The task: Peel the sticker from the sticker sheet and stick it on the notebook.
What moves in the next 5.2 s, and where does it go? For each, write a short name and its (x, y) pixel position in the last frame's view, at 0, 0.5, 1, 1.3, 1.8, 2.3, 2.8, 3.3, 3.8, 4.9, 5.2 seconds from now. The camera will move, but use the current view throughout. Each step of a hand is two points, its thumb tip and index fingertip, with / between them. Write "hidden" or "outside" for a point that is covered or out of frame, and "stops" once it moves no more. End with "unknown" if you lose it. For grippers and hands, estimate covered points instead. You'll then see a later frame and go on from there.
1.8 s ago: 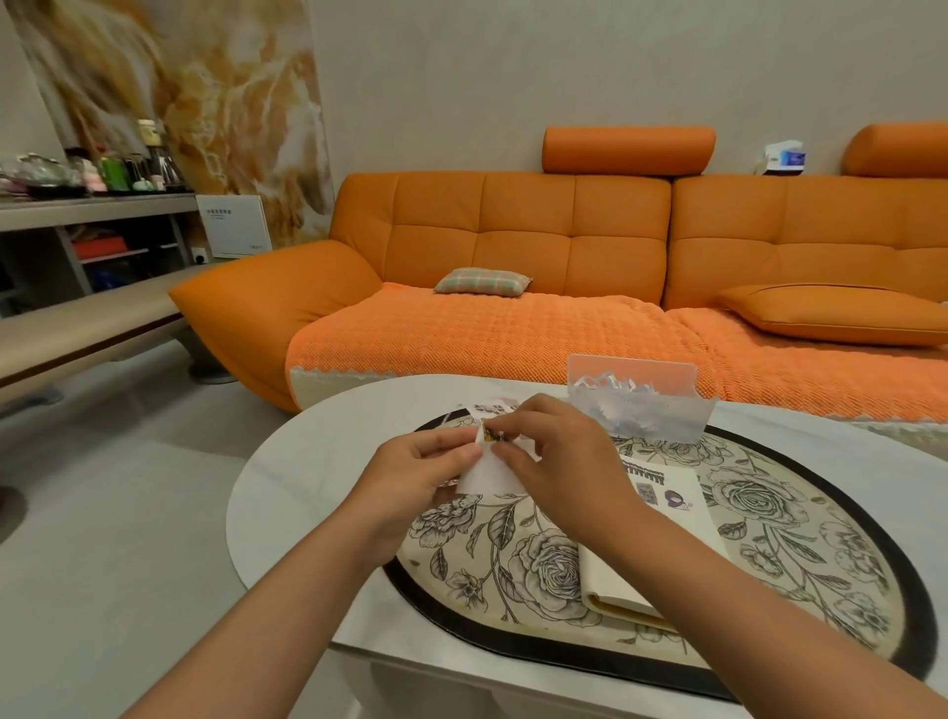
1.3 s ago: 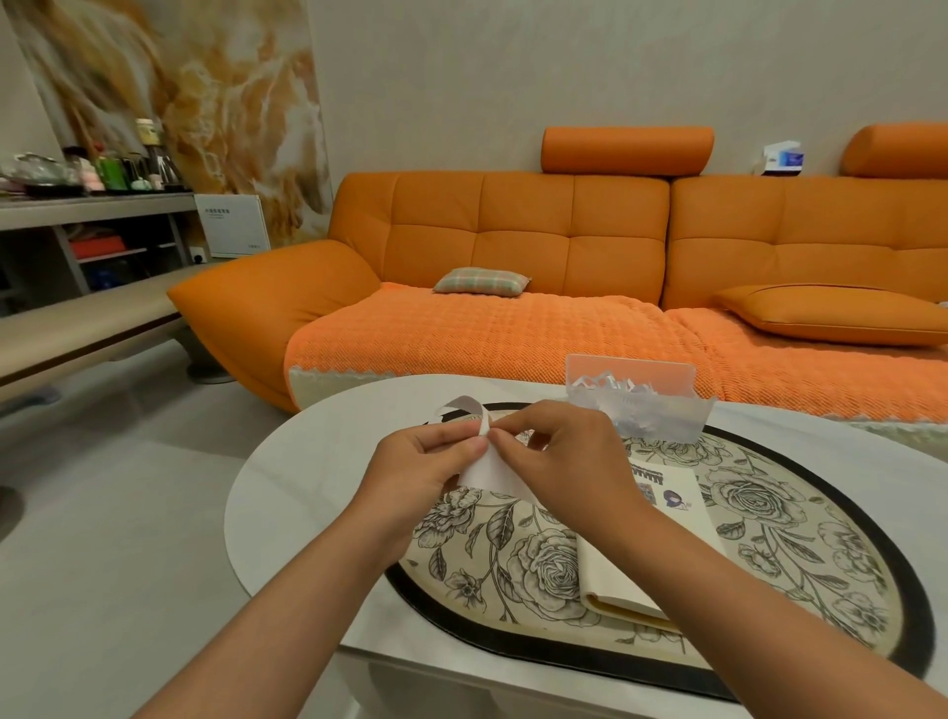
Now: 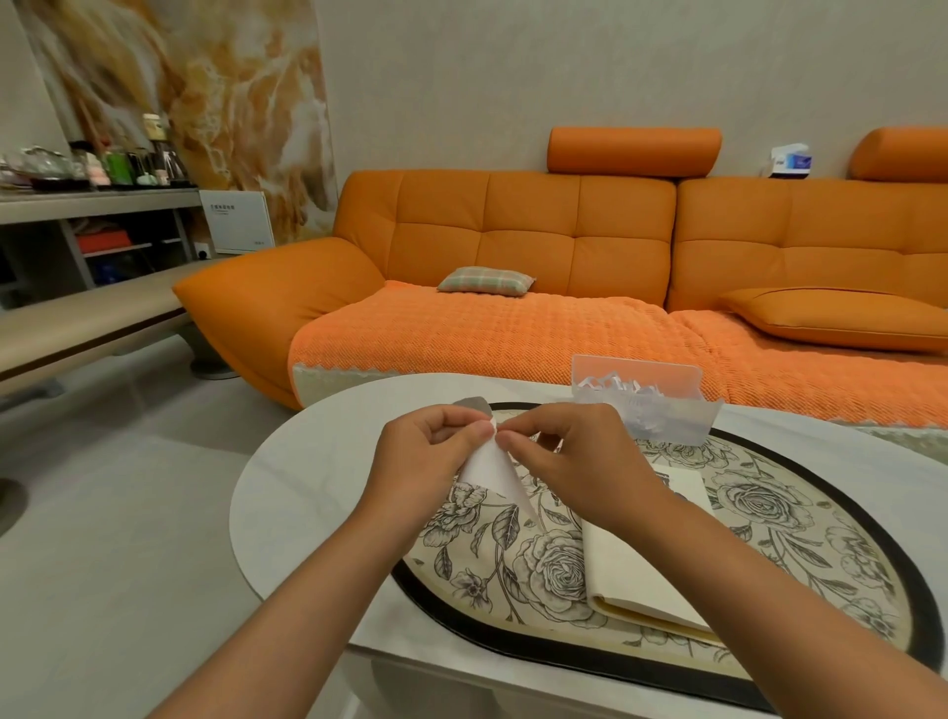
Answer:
white sticker sheet: (492, 463) (504, 468) (516, 461) (517, 471) (520, 480) (493, 472) (478, 492) (449, 490) stops
small yellow-green picture sticker: hidden hidden hidden hidden hidden hidden (526, 440) (533, 429) (594, 447) (652, 441) (650, 447)
left hand: (489, 423)/(491, 420) (501, 427)/(506, 423) (508, 434)/(507, 411) (505, 433)/(501, 414) (500, 435)/(505, 415) (473, 433)/(489, 413) (472, 426)/(456, 390) (541, 442)/(534, 426) (589, 442)/(596, 454) (649, 436)/(654, 451) (644, 443)/(645, 457)
right hand: (501, 434)/(492, 434) (516, 427)/(509, 441) (511, 422)/(508, 418) (511, 423)/(505, 424) (521, 417)/(523, 423) (532, 414)/(528, 429) (533, 434)/(515, 431) (561, 419)/(548, 410) (602, 443)/(602, 447) (657, 436)/(651, 453) (659, 443)/(652, 460)

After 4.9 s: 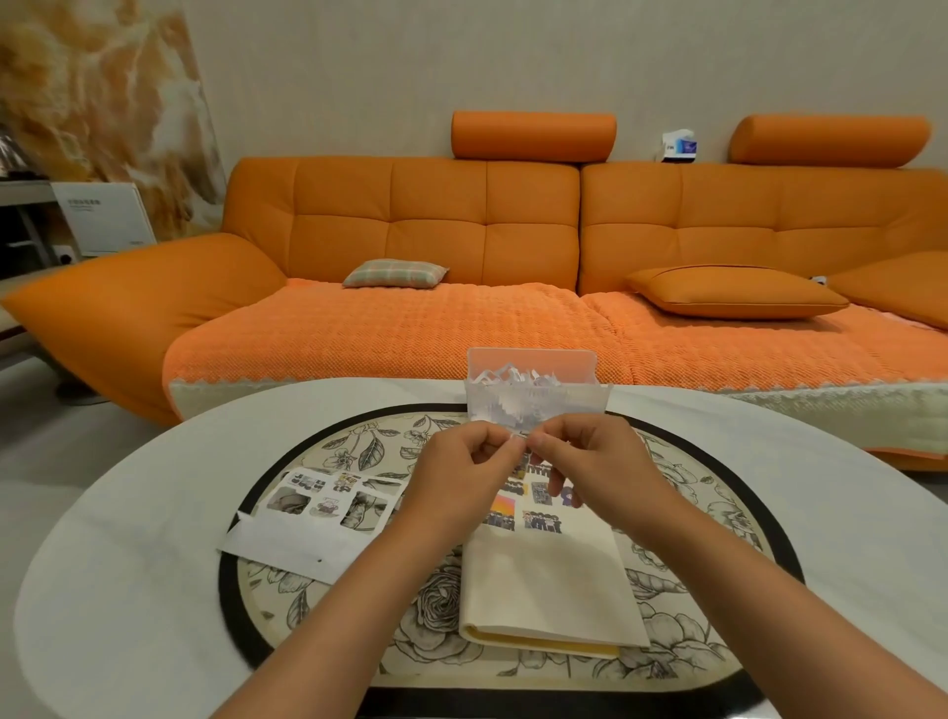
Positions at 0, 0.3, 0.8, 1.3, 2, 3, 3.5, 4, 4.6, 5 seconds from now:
small yellow-green picture sticker: (526, 442) (524, 448) (521, 447) (518, 446) (523, 442) (520, 431) hidden hidden (495, 433) (534, 449)
left hand: (522, 436)/(528, 452) (518, 444)/(519, 460) (516, 445)/(518, 460) (513, 439)/(515, 455) (521, 436)/(524, 442) (511, 431)/(525, 439) (472, 409)/(475, 425) (440, 413)/(447, 436) (479, 410)/(499, 464) (514, 431)/(516, 444)
right hand: (531, 435)/(525, 455) (531, 444)/(525, 462) (528, 444)/(521, 466) (528, 437)/(520, 456) (530, 434)/(521, 445) (528, 423)/(522, 441) (528, 393)/(524, 411) (510, 363)/(503, 357) (510, 428)/(513, 431) (552, 439)/(544, 454)

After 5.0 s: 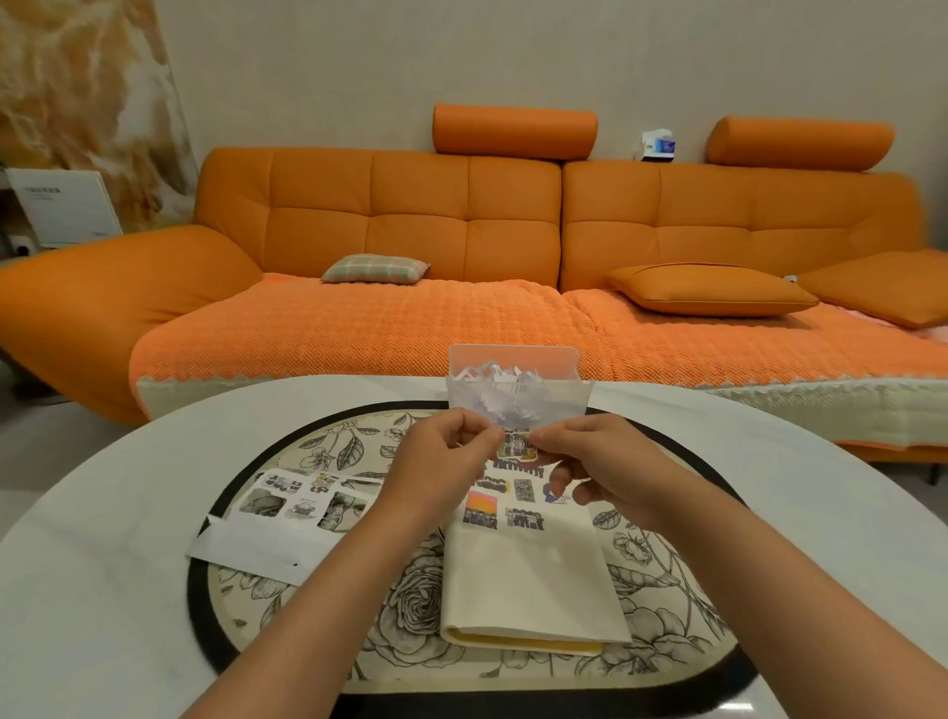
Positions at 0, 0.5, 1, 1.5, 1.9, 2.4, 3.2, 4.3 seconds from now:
small yellow-green picture sticker: (515, 446) (541, 492) (582, 496) (560, 524) (559, 526) (561, 531) stops
left hand: (496, 428)/(497, 442) (529, 459)/(526, 476) (533, 478)/(539, 435) (537, 507)/(543, 483) (538, 508)/(547, 480) (566, 549)/(569, 526) (566, 539)/(563, 530) (564, 551)/(568, 514)
right hand: (533, 436)/(525, 452) (539, 476)/(537, 461) (582, 490)/(589, 500) (557, 516)/(567, 528) (553, 516)/(577, 524) (572, 533)/(557, 521) (576, 550)/(562, 512) (583, 568)/(575, 550)

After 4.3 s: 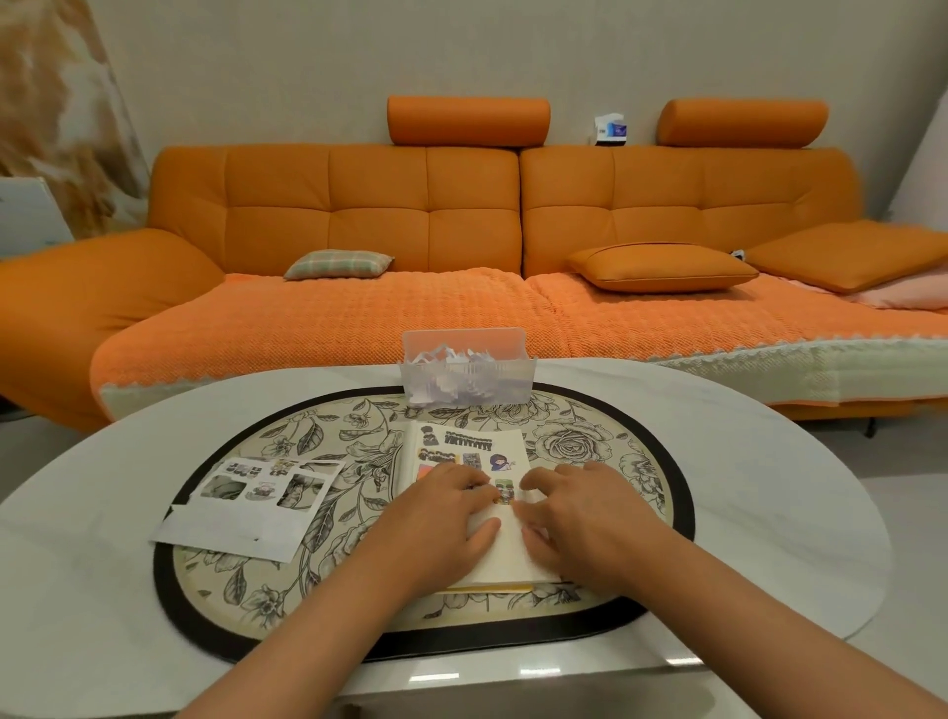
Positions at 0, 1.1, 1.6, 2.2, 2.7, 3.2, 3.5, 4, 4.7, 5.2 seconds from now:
white sticker sheet: (252, 506) (250, 524) (230, 478) (262, 496) (267, 486) (269, 441) (253, 426) (240, 393) (235, 394) (259, 402)
left hand: (502, 507)/(508, 476) (248, 518)/(241, 472) (226, 477)/(233, 469) (247, 470)/(257, 459) (245, 457)/(261, 440) (250, 437)/(230, 413) (224, 411)/(141, 407) (258, 412)/(289, 422) (234, 423)/(268, 443) (250, 426)/(269, 416)
right hand: (517, 519)/(515, 507) (244, 509)/(244, 479) (227, 479)/(235, 462) (247, 457)/(255, 467) (261, 451)/(266, 438) (307, 410)/(316, 415) (308, 405)/(321, 419) (290, 424)/(308, 425) (277, 430)/(290, 441) (248, 430)/(248, 424)

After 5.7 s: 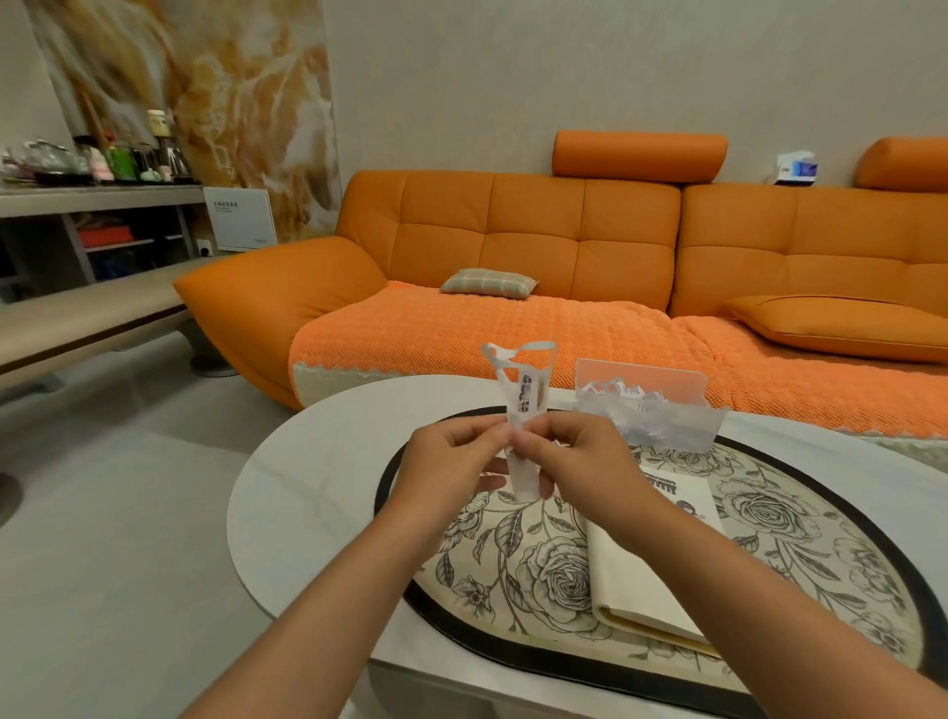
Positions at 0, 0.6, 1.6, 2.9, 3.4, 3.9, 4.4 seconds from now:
white sticker sheet: (523, 411) (529, 411) (527, 503) (526, 568) (513, 580) (517, 581) (528, 554)
left hand: (507, 428)/(521, 423) (511, 432)/(523, 418) (527, 461)/(533, 455) (523, 489)/(523, 503) (525, 502)/(522, 517) (529, 501)/(523, 520) (535, 476)/(530, 444)
right hand: (512, 430)/(514, 450) (524, 423)/(512, 435) (526, 457)/(528, 460) (529, 485)/(532, 502) (526, 504)/(534, 519) (533, 510)/(534, 535) (545, 477)/(546, 511)

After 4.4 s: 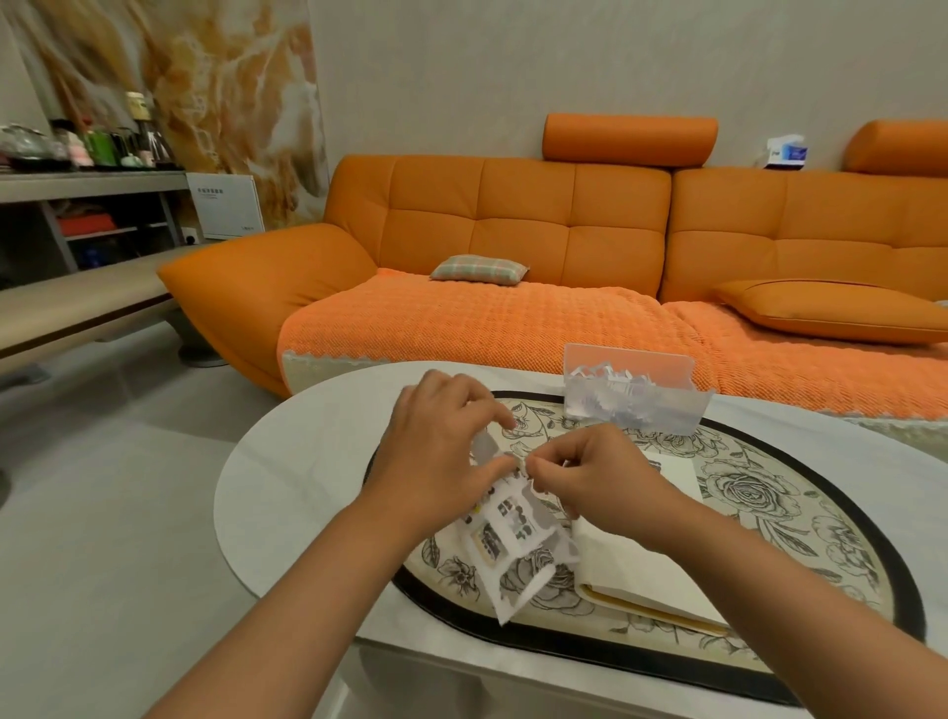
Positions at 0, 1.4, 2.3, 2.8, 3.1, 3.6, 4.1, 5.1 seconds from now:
white sticker sheet: (511, 534) (524, 471) (489, 476) (495, 461) (503, 459) (489, 459) (495, 445) (484, 371)
left hand: (518, 458)/(513, 426) (504, 422)/(517, 442) (480, 434)/(481, 448) (483, 422)/(487, 429) (492, 417)/(497, 419) (497, 424)/(502, 424) (502, 409)/(488, 424) (479, 410)/(488, 405)
right hand: (528, 459)/(529, 491) (520, 419)/(520, 443) (489, 431)/(486, 443) (507, 429)/(498, 440) (508, 411)/(503, 425) (510, 422)/(509, 399) (511, 433)/(511, 434) (496, 421)/(498, 433)

